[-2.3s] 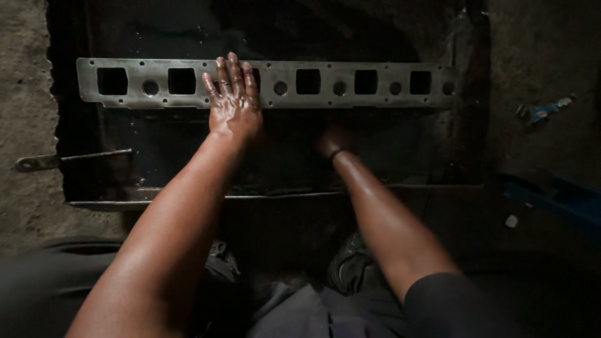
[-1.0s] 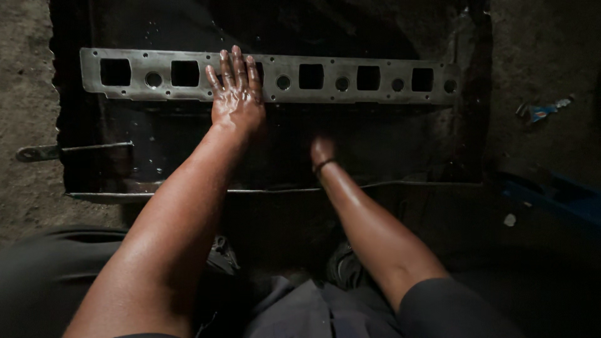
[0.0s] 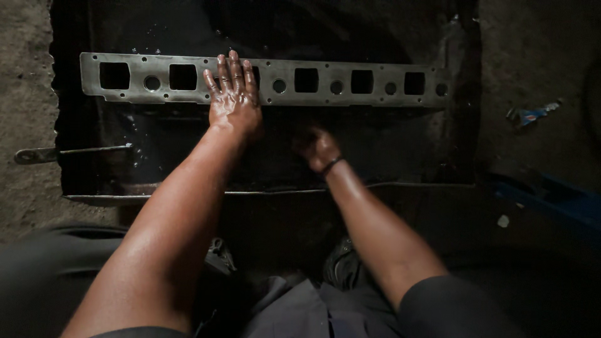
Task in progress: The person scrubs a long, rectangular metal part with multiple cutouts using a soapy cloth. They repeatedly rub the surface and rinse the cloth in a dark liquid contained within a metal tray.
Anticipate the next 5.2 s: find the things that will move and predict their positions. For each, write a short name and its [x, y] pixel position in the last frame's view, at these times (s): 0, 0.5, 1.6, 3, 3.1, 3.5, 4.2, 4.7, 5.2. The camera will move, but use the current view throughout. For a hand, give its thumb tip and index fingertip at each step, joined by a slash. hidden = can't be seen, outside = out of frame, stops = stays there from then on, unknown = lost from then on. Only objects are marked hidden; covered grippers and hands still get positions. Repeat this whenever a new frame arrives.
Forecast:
dark wet cloth: [302, 144] hidden outside outside outside hidden hidden hidden [316, 132]
left hand: [252, 100]/[245, 56] [255, 98]/[249, 61] outside [291, 102]/[302, 82] [292, 101]/[303, 81] [295, 102]/[298, 100] [303, 112]/[300, 96] [299, 110]/[298, 96] [304, 113]/[300, 95]
right hand: [301, 142]/[299, 133] [319, 162]/[320, 153] outside outside outside [304, 152]/[307, 146] [317, 151]/[322, 148] [318, 151]/[322, 147] [313, 136]/[308, 138]

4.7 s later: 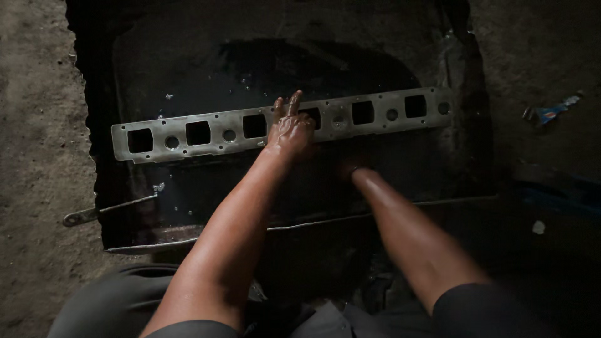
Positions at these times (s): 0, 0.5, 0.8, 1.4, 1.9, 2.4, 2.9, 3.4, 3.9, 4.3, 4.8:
dark wet cloth: hidden [331, 158] [325, 122] [216, 52] [221, 77] [326, 168] hidden hidden hidden hidden [220, 81]
left hand: [312, 140]/[309, 128] [317, 142]/[310, 126] [316, 132]/[319, 109] [268, 119]/[265, 99] [264, 125]/[271, 118] [268, 129]/[268, 116] [280, 137]/[269, 118] [271, 129]/[269, 117] [278, 131]/[269, 116] [281, 138]/[272, 116] [206, 65]/[234, 76]
right hand: [338, 172]/[342, 168] [329, 161]/[325, 163] [324, 93]/[315, 102] [204, 37]/[213, 14] [204, 54]/[223, 70] [317, 169]/[323, 170] [319, 190]/[324, 189] [320, 185]/[322, 185] [324, 179]/[325, 180] [313, 180]/[314, 178] [194, 53]/[195, 60]

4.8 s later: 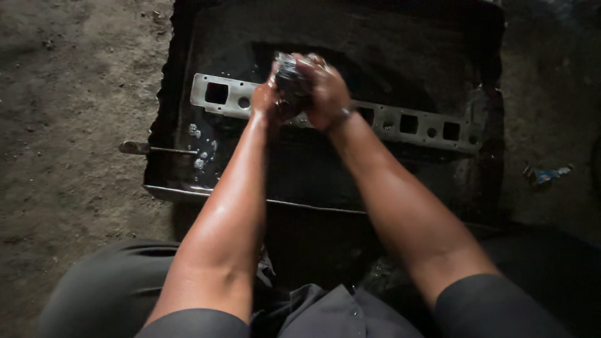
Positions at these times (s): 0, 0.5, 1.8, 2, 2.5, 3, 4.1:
dark wet cloth: [290, 83] [276, 86] [316, 162] hidden hidden hidden [288, 128]
left hand: [274, 65]/[290, 82] [249, 53]/[274, 68] [287, 116]/[282, 110] [297, 114]/[278, 110] [307, 128]/[278, 106] [308, 125]/[281, 110] [260, 90]/[234, 85]
right hand: [302, 55]/[290, 59] [269, 69]/[268, 63] [306, 154]/[309, 154] [324, 182]/[328, 180] [322, 183]/[321, 180] [319, 180]/[319, 178] [307, 113]/[280, 120]

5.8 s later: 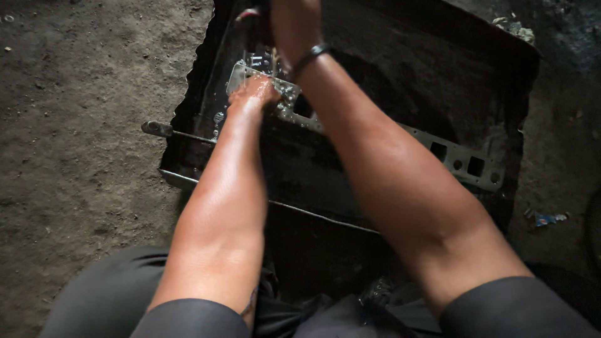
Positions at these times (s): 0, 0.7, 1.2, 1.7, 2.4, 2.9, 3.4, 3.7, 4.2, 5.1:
dark wet cloth: hidden hidden hidden hidden [407, 133] [415, 95] [405, 126] hidden hidden hidden
left hand: [277, 96]/[264, 87] [291, 97]/[269, 78] [375, 149]/[360, 112] [376, 155]/[364, 116] [402, 99]/[403, 116] [383, 149]/[383, 132] [372, 147]/[375, 138] [376, 153]/[375, 143] [373, 157]/[374, 138] [381, 159]/[379, 140]

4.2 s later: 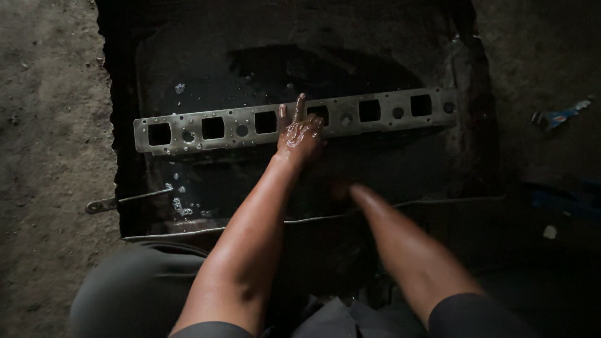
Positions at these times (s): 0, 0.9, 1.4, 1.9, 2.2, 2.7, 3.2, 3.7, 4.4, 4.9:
dark wet cloth: hidden hidden [353, 91] [361, 83] [392, 90] [397, 58] [409, 90] hidden hidden hidden
left hand: [324, 143]/[320, 121] [329, 143]/[322, 122] [324, 70]/[332, 92] [348, 62]/[358, 79] [363, 99]/[356, 92] [376, 118]/[379, 110] [371, 122]/[372, 111] [358, 152]/[364, 116] stops
right hand: [330, 193]/[334, 193] [336, 186]/[333, 181] [384, 68]/[359, 75] [359, 90]/[369, 73] [394, 89]/[392, 73] [413, 21]/[403, 26] [415, 65]/[406, 72] [371, 169]/[372, 169] [353, 190]/[349, 189] [357, 189]/[351, 186]

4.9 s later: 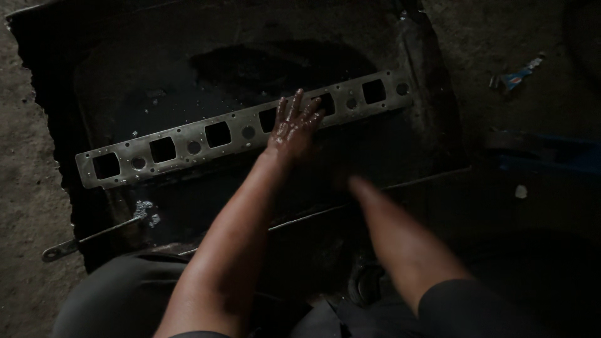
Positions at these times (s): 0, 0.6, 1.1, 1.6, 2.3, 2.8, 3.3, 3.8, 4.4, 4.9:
dark wet cloth: hidden [380, 59] [385, 33] [392, 25] [385, 12] hidden hidden hidden hidden hidden
left hand: [321, 145]/[322, 111] [357, 26]/[377, 36] outside/[356, 3] [363, 105]/[357, 94] [360, 101]/[359, 86] [283, 134]/[262, 90] [273, 140]/[251, 90] stops
right hand: [335, 182]/[329, 180] [388, 56]/[365, 22] [386, 18]/[383, 1] [388, 23]/[390, 2] outside [333, 120]/[337, 118] [321, 148]/[323, 138] [317, 160]/[320, 154] [314, 168]/[316, 165] [318, 163]/[320, 161]

